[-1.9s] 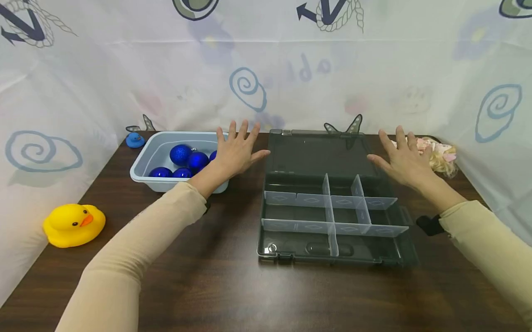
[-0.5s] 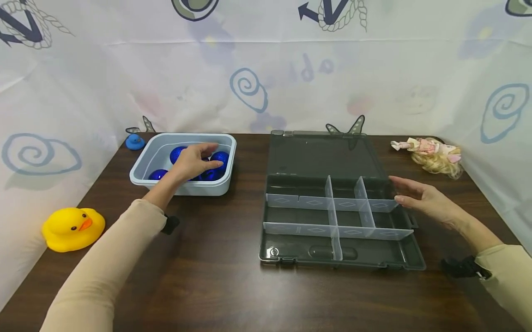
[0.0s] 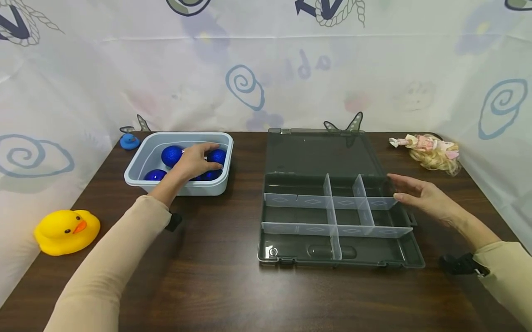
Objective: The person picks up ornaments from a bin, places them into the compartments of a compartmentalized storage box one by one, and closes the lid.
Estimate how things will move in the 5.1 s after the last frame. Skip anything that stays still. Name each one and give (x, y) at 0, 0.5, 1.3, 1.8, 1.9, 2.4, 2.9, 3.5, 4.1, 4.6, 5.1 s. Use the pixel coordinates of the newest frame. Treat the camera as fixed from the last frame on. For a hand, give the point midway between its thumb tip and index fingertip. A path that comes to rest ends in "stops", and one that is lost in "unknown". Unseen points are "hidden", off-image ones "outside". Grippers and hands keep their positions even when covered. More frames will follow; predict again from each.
blue glitter ball ornament: (217, 159) (216, 157) (252, 132) (337, 153) (348, 155) (377, 173) (380, 177) (379, 182) (379, 189) stops
left hand: (213, 156) (212, 153) (247, 129) (328, 148) (342, 151) (371, 171) (374, 176) (371, 181) (370, 183) (333, 166) (213, 156)

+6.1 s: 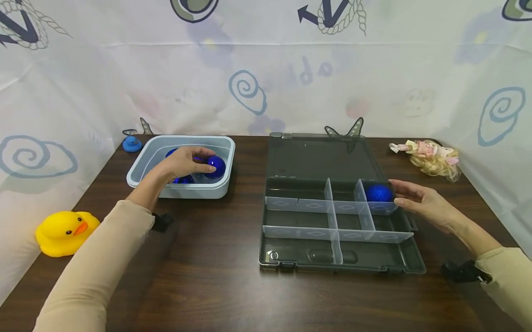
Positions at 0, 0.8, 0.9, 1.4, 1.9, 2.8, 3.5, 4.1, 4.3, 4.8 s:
shiny blue ball ornament: (214, 167) (314, 142) (333, 148) (350, 176) (346, 187) (343, 194) stops
matte blue ball ornament: (214, 170) (214, 170) (214, 170) (214, 170) (214, 170) (214, 170) (214, 170) (210, 179) (211, 179) (217, 148)
left hand: (210, 162) (305, 137) (323, 140) (343, 170) (340, 183) (252, 155) (202, 167) (211, 176) (211, 176) (212, 142)

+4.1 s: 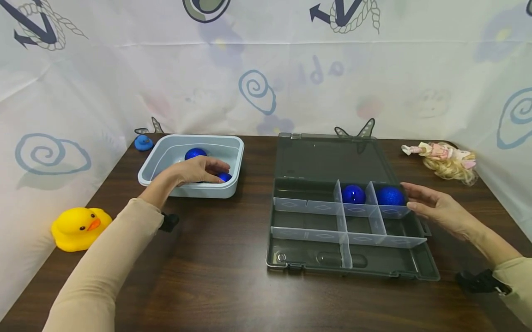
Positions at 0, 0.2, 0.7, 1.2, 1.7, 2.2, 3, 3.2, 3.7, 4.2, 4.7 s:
matte blue ball ornament: (221, 178) (222, 178) (228, 147) (295, 167) (301, 188) (301, 193) stops
shiny blue ball ornament: (196, 179) (196, 179) (196, 179) (196, 179) (196, 179) (196, 179) (196, 179) (196, 179) (225, 175) (224, 152) (295, 152)
left hand: (220, 175) (221, 176) (222, 142) (285, 159) (294, 183) (284, 177) (217, 167) (218, 170) (221, 173) (217, 147) (284, 144)

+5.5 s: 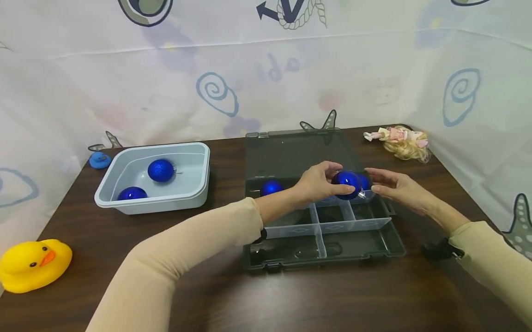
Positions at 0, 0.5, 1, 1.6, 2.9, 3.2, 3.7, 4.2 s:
shiny blue ball ornament: (347, 185) (365, 196) (367, 200) (364, 211) stops
blue glitter ball ornament: (161, 171) (161, 171) (161, 171) (161, 171) (161, 171) (161, 169) (163, 169) (166, 160)
left hand: (339, 179) (357, 193) (359, 197) (339, 191) (152, 154) (153, 161) (155, 163) (158, 154)

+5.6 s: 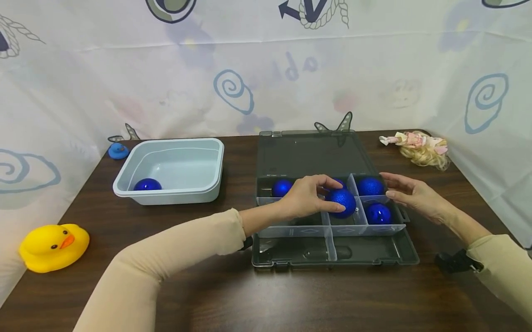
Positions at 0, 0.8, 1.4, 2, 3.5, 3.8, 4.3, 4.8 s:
blue glitter ball ornament: (341, 203) (343, 216) stops
shiny blue ball ornament: (147, 186) (147, 186) (147, 186) (147, 186) (156, 185) (162, 177) (225, 170) (289, 210)
left hand: (334, 198) (320, 199) (193, 165) (154, 169) (156, 175) (159, 167) (219, 161) (284, 205)

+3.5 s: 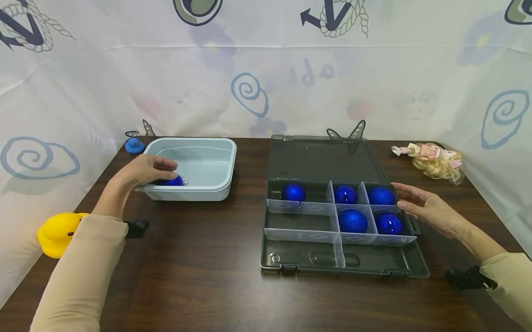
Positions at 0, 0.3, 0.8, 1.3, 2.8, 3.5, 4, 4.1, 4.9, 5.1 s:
shiny blue ball ornament: (171, 181) (178, 173) (240, 170) (300, 212) (294, 221) stops
gray compartment box with hinged lid: (335, 207) (335, 207) (335, 207) (335, 207) (335, 207) (336, 199) (339, 192) (340, 192) (323, 167) (323, 171)
left hand: (171, 171) (175, 163) (235, 160) (296, 208) (261, 144) (265, 141) (265, 131) (265, 130) (252, 135) (251, 147)
right hand: (388, 193) (388, 193) (388, 193) (389, 192) (378, 157) (378, 149) (387, 139) (389, 140) (382, 145) (384, 152)

